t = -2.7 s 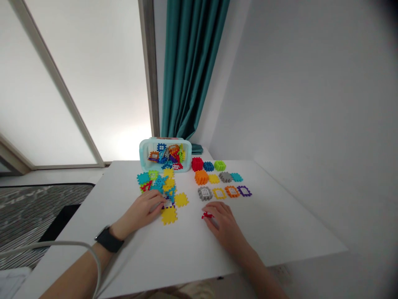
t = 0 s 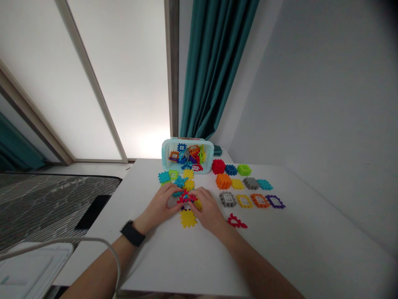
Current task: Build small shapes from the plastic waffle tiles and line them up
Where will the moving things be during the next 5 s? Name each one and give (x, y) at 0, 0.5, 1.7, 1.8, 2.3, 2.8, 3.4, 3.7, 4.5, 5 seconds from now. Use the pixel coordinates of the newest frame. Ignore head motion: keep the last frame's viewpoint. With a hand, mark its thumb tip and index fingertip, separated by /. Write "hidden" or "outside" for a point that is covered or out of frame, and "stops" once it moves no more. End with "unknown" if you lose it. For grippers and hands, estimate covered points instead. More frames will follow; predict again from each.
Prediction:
left hand: (182, 202)/(184, 194) (183, 201)/(183, 194) (182, 200)/(182, 195) (181, 200)/(182, 198) (178, 190)/(179, 201) (181, 196)/(180, 199) (180, 198)/(181, 198) (180, 198)/(179, 197) (183, 201)/(184, 199) (184, 205)/(185, 201)
right hand: (191, 202)/(188, 196) (190, 203)/(187, 199) (190, 202)/(188, 192) (191, 200)/(188, 197) (194, 196)/(193, 201) (193, 196)/(192, 196) (195, 197)/(194, 199) (195, 197)/(192, 199) (191, 202)/(185, 194) (198, 203)/(193, 201)

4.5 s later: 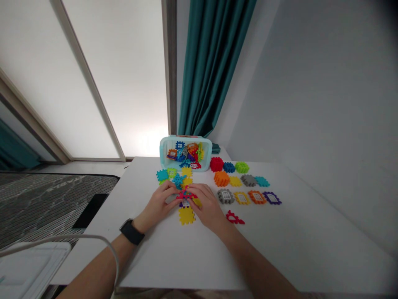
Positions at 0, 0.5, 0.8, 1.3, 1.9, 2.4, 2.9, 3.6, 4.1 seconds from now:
red triangular waffle tile: (186, 195) (189, 196) (219, 209) (232, 218) stops
left hand: (182, 199)/(182, 196) (182, 202)/(183, 198) (180, 200)/(183, 202) (179, 199)/(181, 201) (179, 199)/(182, 201) (179, 199)/(182, 202) (171, 193)/(174, 191) (172, 196)/(173, 189) (161, 193)/(163, 187)
right hand: (189, 199)/(184, 191) (196, 200)/(191, 198) (225, 215)/(220, 212) (235, 222)/(233, 221) (235, 224)/(233, 222) (238, 221)/(234, 217) (200, 211)/(192, 210) (182, 214)/(176, 210) (183, 215)/(176, 211)

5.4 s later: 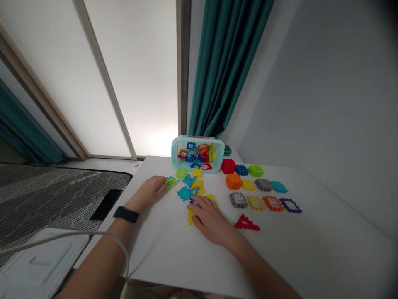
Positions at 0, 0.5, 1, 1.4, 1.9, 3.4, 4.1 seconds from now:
lime green window tile: (170, 182) (177, 182) (191, 198) (198, 197) (198, 197) (198, 201) (192, 196)
left hand: (169, 184)/(168, 187) (176, 185)/(174, 189) (192, 201)/(190, 199) (192, 207)/(193, 190) (192, 208)/(193, 191) (190, 209)/(196, 194) (182, 193)/(186, 190)
right hand: (195, 217)/(187, 211) (196, 210)/(188, 200) (199, 203)/(195, 191) (203, 196)/(200, 189) (202, 196)/(200, 189) (202, 199)/(197, 190) (200, 204)/(196, 191)

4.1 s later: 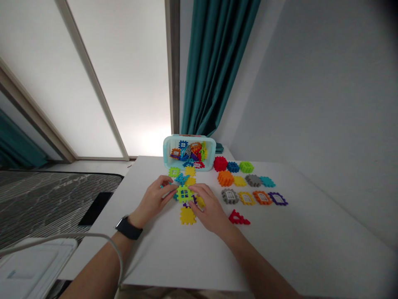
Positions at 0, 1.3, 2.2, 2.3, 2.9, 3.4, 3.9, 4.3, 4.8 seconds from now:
lime green window tile: (184, 194) (190, 198) (188, 195) (189, 194) (187, 194) (185, 193) (186, 193) (187, 194) (203, 189)
left hand: (174, 192)/(178, 189) (183, 194)/(182, 200) (182, 193)/(181, 199) (182, 193)/(182, 198) (185, 200)/(182, 194) (182, 204)/(182, 186) (183, 203)/(181, 186) (184, 204)/(181, 187) (202, 199)/(196, 182)
right hand: (191, 202)/(187, 189) (196, 194)/(193, 192) (197, 195)/(193, 192) (197, 194)/(193, 193) (196, 199)/(190, 196) (191, 202)/(188, 195) (191, 202)/(187, 194) (193, 202)/(187, 197) (209, 196)/(203, 192)

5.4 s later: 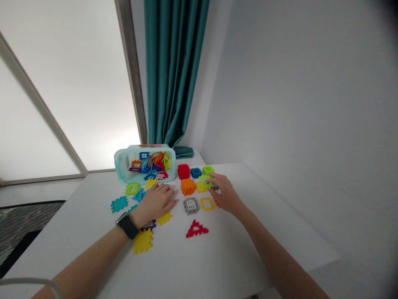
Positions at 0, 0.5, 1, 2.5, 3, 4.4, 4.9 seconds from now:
lime green window tile: (206, 182) (210, 169) stops
left hand: (175, 201)/(174, 198) (178, 200)/(176, 198) (176, 199)/(177, 197) (176, 200)/(176, 198) (176, 200)/(176, 197) (176, 199)/(176, 198) (153, 185)/(154, 180)
right hand: (211, 188)/(206, 184) (216, 173)/(213, 170) (215, 172)/(210, 166) (213, 174)/(208, 167) (214, 175)/(209, 170) (207, 173)/(203, 168) (182, 184)/(175, 181)

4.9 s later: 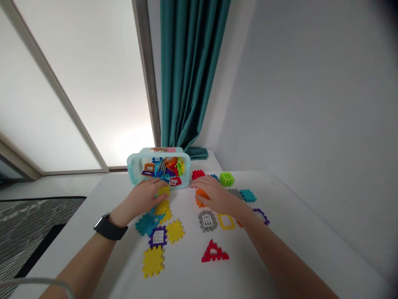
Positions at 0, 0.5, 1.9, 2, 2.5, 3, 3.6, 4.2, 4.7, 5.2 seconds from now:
teal triangular waffle tile: (155, 202) (155, 202) (162, 203) (164, 204) (167, 203) (166, 203) (168, 198) (167, 190) (171, 189) (174, 184)
left hand: (165, 194)/(167, 188) (146, 204)/(150, 198) (152, 206)/(155, 203) (154, 203)/(156, 203) (162, 216)/(159, 214) (162, 209)/(159, 215) (163, 205)/(162, 207) (164, 191)/(163, 192) (166, 186)/(170, 182) (168, 189)/(165, 187)
right hand: (197, 196)/(189, 191) (172, 213)/(166, 208) (175, 212)/(171, 209) (176, 210)/(171, 207) (175, 217)/(174, 215) (175, 219)/(170, 216) (175, 216)/(166, 210) (177, 196)/(171, 192) (176, 191)/(177, 187) (181, 183)/(183, 181)

